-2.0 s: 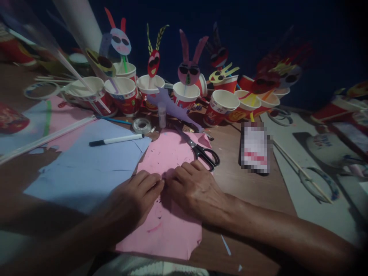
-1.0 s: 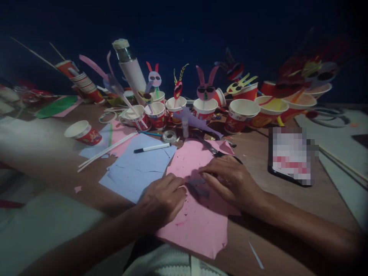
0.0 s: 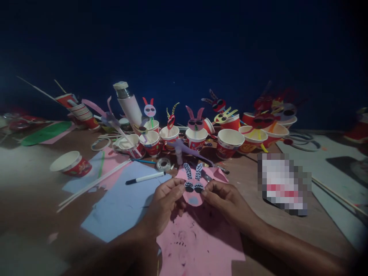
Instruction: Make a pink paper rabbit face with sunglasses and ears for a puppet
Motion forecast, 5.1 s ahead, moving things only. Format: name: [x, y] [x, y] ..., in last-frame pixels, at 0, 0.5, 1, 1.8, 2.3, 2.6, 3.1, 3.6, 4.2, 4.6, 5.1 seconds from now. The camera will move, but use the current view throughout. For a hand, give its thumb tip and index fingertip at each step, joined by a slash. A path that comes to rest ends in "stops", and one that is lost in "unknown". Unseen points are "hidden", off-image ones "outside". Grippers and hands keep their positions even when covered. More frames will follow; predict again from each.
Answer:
pink paper rabbit face with patterned ears: [193, 190] [193, 199] [194, 196] [193, 197] [192, 196] [190, 194] [187, 188] [192, 193] [196, 186] stops
left hand: [185, 185]/[186, 185] [192, 195]/[189, 199] [192, 198]/[188, 203] [193, 200]/[191, 205] [192, 199]/[188, 205] [190, 196]/[187, 202] [188, 191]/[183, 200] [187, 190]/[185, 202] [191, 196]/[186, 204] [189, 200]/[186, 204] [189, 200]/[186, 205]
right hand: [202, 191]/[206, 201] [199, 196]/[208, 207] [200, 196]/[208, 206] [199, 197]/[207, 206] [199, 196]/[205, 206] [198, 197]/[204, 206] [206, 199]/[206, 227] [200, 197]/[206, 208] [204, 190]/[209, 202] stops

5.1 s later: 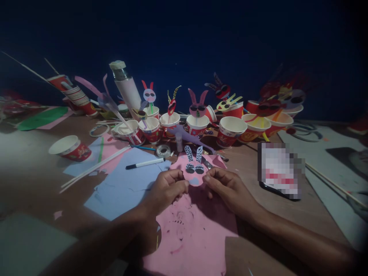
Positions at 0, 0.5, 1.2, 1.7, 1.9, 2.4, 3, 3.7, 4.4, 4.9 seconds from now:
pink paper rabbit face with patterned ears: [194, 172] [194, 172] [180, 162] [164, 152] [166, 155] [163, 154] [169, 159] [170, 162] [172, 165] [174, 161]
black-handled scissors: [208, 164] [208, 164] [208, 164] [212, 171] [213, 169] [208, 173] [201, 178] [199, 178] stops
left hand: [188, 184]/[185, 188] [195, 183]/[190, 186] [183, 171]/[178, 175] [169, 163]/[165, 166] [170, 163]/[167, 169] [167, 162]/[163, 169] [172, 175]/[170, 175] [177, 174]/[176, 178] [180, 179]/[178, 179] [181, 176]/[178, 177]
right hand: [204, 176]/[207, 186] [202, 178]/[206, 187] [214, 164]/[220, 178] [220, 177]/[218, 166] [223, 180]/[223, 172] unknown

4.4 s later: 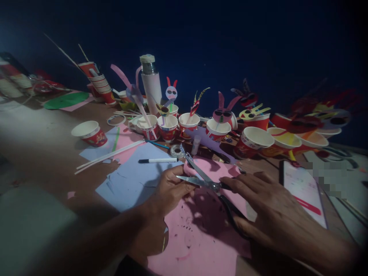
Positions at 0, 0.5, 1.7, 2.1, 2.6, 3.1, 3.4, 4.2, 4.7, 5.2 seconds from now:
pink paper rabbit face with patterned ears: [191, 167] [195, 164] [187, 156] [206, 175] [220, 193] [217, 201] [213, 195] [214, 187] stops
black-handled scissors: [216, 187] [216, 188] [213, 191] [223, 198] [237, 218] stops
left hand: [199, 184]/[196, 183] [202, 181]/[197, 181] [190, 168]/[187, 171] [208, 187]/[202, 189] [219, 205]/[215, 207] [210, 196]/[204, 200] [208, 190]/[200, 195] [204, 188]/[199, 196] [202, 185]/[197, 195] [211, 194]/[205, 196]
right hand: [234, 205]/[220, 183] [233, 205]/[220, 184] [229, 204]/[226, 199] [235, 189]/[228, 193] [223, 188]/[232, 200] [220, 196]/[230, 209] [218, 195]/[224, 205] [219, 191]/[230, 203] stops

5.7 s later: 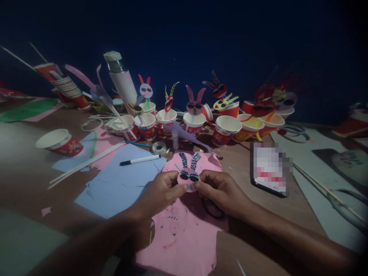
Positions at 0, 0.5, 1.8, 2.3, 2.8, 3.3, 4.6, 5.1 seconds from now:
pink paper rabbit face with patterned ears: [189, 179] [189, 175] hidden hidden hidden [211, 145] [209, 147] [208, 150]
bunch of white straws: [87, 163] [87, 163] [87, 163] [71, 170] [98, 200] [182, 196] [192, 206] [191, 206]
left hand: [188, 185]/[184, 188] [185, 180]/[181, 187] [98, 147]/[100, 148] [106, 151]/[106, 148] [134, 162]/[140, 153] [201, 174]/[202, 169] [211, 160]/[207, 172] [209, 160]/[212, 173]

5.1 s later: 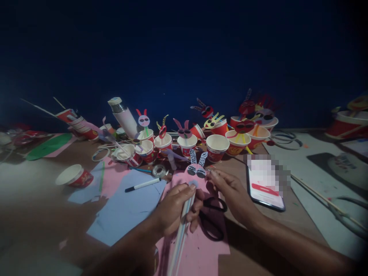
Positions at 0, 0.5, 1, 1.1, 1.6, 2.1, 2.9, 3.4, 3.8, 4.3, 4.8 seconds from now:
pink paper rabbit face with patterned ears: [196, 176] [202, 196] [207, 197] [207, 186] [200, 175] [194, 173] [196, 177] [197, 177] [196, 177] [198, 179] [197, 182]
bunch of white straws: [181, 233] [174, 247] [188, 231] [190, 229] [189, 226] [182, 226] [179, 229] [179, 230] [179, 230] [179, 233] [177, 237]
left hand: [198, 186]/[202, 197] [190, 206]/[183, 228] [188, 208]/[188, 241] [190, 197]/[201, 228] [203, 189]/[203, 187] [196, 185]/[195, 189] [197, 188]/[194, 194] [198, 190]/[195, 195] [198, 188]/[194, 196] [198, 190]/[195, 197] [200, 192]/[198, 197]
right hand: [208, 172]/[208, 186] [210, 214]/[185, 196] [207, 209]/[195, 197] [205, 198]/[198, 191] [198, 181]/[195, 179] [202, 176]/[201, 187] [199, 181]/[203, 187] [199, 181]/[205, 189] [199, 181]/[204, 188] [198, 183]/[200, 188] [197, 185]/[201, 191]

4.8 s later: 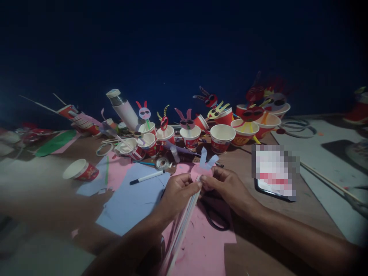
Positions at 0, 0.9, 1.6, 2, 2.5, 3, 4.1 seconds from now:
pink paper rabbit face with patterned ears: [202, 172] [189, 189] [190, 192] stops
black-handled scissors: [210, 209] [215, 179] [222, 188] stops
bunch of white straws: [182, 227] [151, 241] [145, 243] [139, 243] [148, 240] stops
roll of clear tape: [162, 163] [162, 163] [162, 163] [162, 163] [163, 163] [162, 163] [164, 189]
left hand: [205, 183]/[202, 188] [185, 199]/[181, 205] [184, 204]/[183, 209] [187, 202]/[181, 202] [166, 170]/[163, 169] [165, 166]/[162, 158] [162, 197]/[162, 180]
right hand: [201, 176]/[206, 181] [217, 181]/[219, 180] [196, 213]/[190, 211] [193, 214]/[185, 205] [192, 218]/[188, 216] [192, 217]/[187, 213] [189, 219]/[186, 212]

